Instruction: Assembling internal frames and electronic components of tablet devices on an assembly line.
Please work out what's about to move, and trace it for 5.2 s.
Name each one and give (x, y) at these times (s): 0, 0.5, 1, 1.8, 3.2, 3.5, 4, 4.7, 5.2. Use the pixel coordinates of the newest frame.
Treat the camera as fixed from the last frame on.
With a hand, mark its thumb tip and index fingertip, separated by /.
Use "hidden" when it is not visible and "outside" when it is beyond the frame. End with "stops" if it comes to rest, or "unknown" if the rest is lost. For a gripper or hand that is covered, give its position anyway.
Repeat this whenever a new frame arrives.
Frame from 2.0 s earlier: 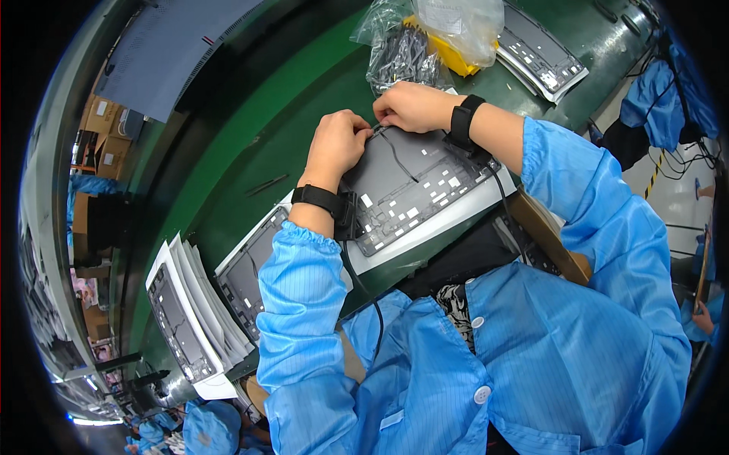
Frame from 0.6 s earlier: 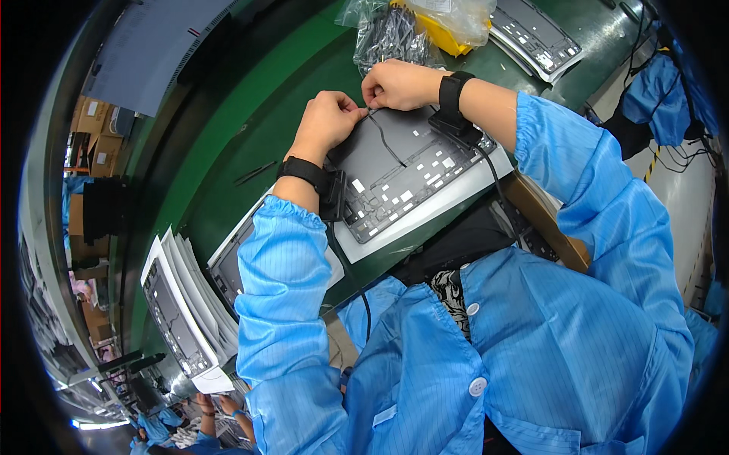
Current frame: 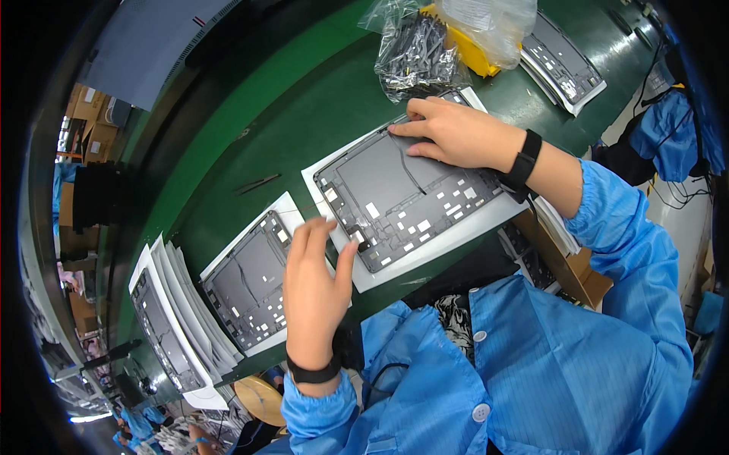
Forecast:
gray tablet frame: (408, 191) (408, 191) (408, 191) (428, 179) (347, 260) (256, 263) (138, 349) (163, 335) (166, 329)
white foam sheet: (415, 205) (415, 205) (415, 205) (432, 187) (337, 254) (250, 252) (162, 309) (170, 326) (171, 322)
thin black flex cable: (406, 164) (412, 167) (418, 161) (418, 161) (341, 233) (244, 244) (121, 338) (163, 328) (166, 321)
left hand: (353, 242)/(334, 223) (383, 288)/(368, 251) (386, 274)/(367, 247) (359, 210)/(351, 217) (237, 357)/(244, 303) (262, 329)/(245, 312) (117, 362)/(121, 351) (145, 334)/(145, 323) (143, 324)/(143, 313)
right hand: (416, 150)/(401, 128) (419, 157)/(401, 132) (445, 147)/(429, 115) (529, 179)/(534, 177) (448, 208)/(434, 187) (335, 258)/(326, 229) (342, 307)/(347, 307) (373, 250)/(376, 252) (373, 257)/(376, 257)

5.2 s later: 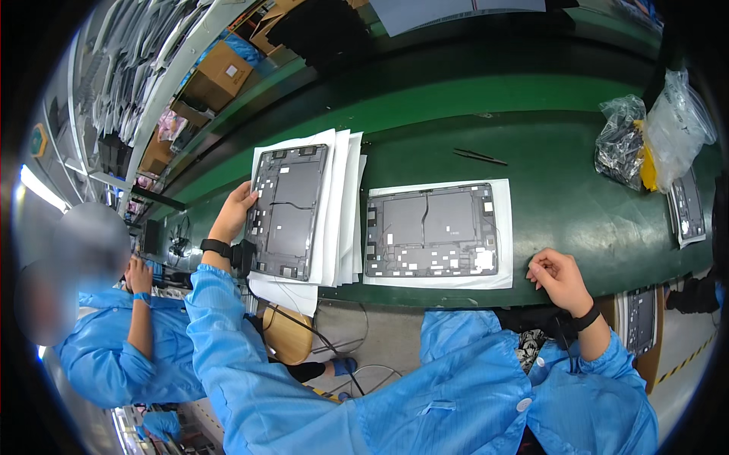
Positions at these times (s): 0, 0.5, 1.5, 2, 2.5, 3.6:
left hand: (259, 192)/(263, 184) (233, 201)/(223, 190) (462, 283)/(462, 267) (470, 282)/(470, 268) (462, 288)/(462, 278) (576, 321)/(584, 311)
right hand: (534, 266)/(533, 268) (531, 271)/(531, 273) (533, 267)/(536, 270) (539, 267)/(541, 269) (526, 285)/(526, 281) (524, 269)/(528, 254)

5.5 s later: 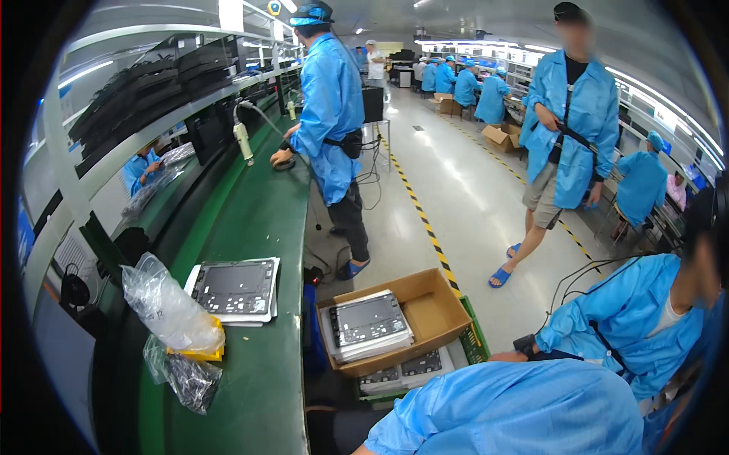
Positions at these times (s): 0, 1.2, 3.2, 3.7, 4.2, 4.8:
right hand: outside/(388, 451) outside (179, 327)/(178, 327) unknown

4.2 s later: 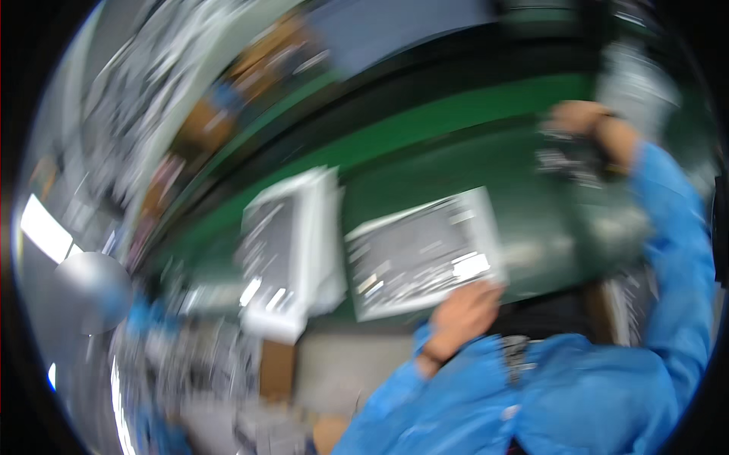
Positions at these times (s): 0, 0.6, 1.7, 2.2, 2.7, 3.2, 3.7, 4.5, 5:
thin black flex cable: hidden hidden hidden hidden (567, 96) (572, 92) (579, 195) (526, 284) (461, 290)
left hand: (486, 307)/(491, 289) (492, 298)/(491, 286) (528, 308)/(525, 306) (530, 312)/(529, 311) (529, 312)/(527, 311) (529, 312)/(527, 311) (527, 263)/(530, 246) (513, 278)/(504, 257) (461, 297)/(451, 283)
right hand: (543, 130)/(550, 126) (537, 148)/(538, 142) (552, 141)/(545, 132) (577, 104)/(575, 102) (575, 94)/(578, 96) (586, 90)/(592, 94) (598, 206)/(598, 206) (544, 295)/(550, 292) (468, 289)/(467, 284)

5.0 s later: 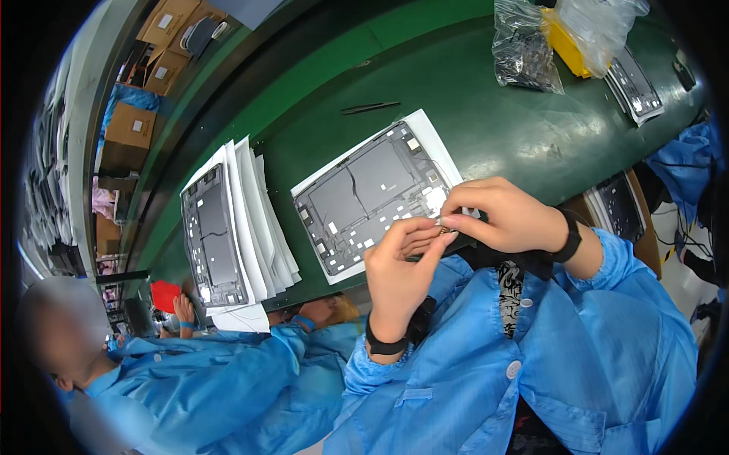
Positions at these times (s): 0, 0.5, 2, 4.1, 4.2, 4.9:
gray tablet frame: (633, 85) (633, 85) (634, 85) (631, 190) (621, 191) (530, 157)
white foam sheet: (632, 90) (632, 90) (631, 89) (622, 200) (616, 203) (531, 162)
thin black flex cable: (444, 229) (464, 200) hidden hidden hidden (588, 149)
left hand: (445, 236)/(430, 221) (410, 224)/(405, 219) (629, 113)/(628, 110) (591, 142)/(589, 149) (580, 151)/(578, 153) (469, 172)/(455, 151)
right hand: (453, 227)/(451, 220) (465, 194)/(467, 200) (651, 123)/(646, 118) (680, 215)/(676, 210) (669, 206)/(665, 202) (584, 131)/(584, 131)

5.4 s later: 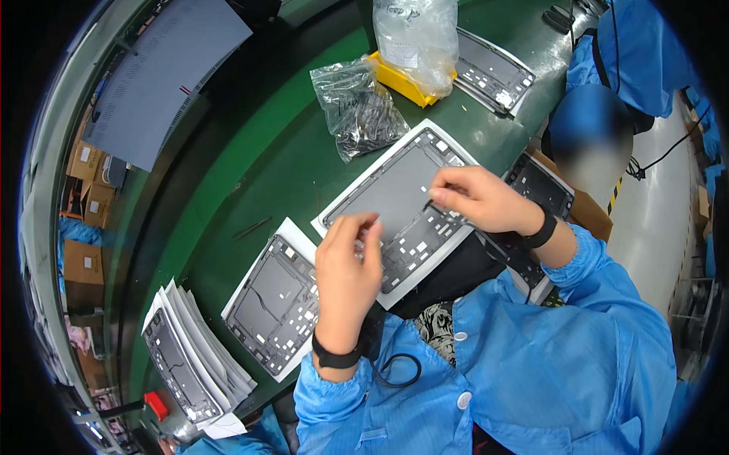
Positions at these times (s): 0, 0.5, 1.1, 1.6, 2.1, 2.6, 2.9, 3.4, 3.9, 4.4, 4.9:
thin black flex cable: (428, 205) hidden hidden (460, 250) (424, 240) (417, 233) (433, 238) (408, 249) (376, 262) (373, 236) (401, 231)
left hand: (377, 224)/(373, 218) (394, 223)/(394, 222) (478, 225)/(468, 217) (448, 244)/(448, 250) (411, 234)/(421, 246) (406, 231)/(417, 242) (409, 228)/(417, 237) (386, 236)/(395, 245) (351, 251)/(363, 256) (371, 243)/(368, 249) (388, 229)/(395, 230)
right hand: (435, 195)/(441, 201) (408, 222)/(410, 223) (463, 218)/(462, 216) (468, 258)/(461, 252) (435, 243)/(428, 238) (425, 225)/(419, 226) (415, 218)/(418, 224) (393, 222)/(401, 236) (365, 239)/(369, 253) (385, 248)/(377, 239) (407, 239)/(395, 250)

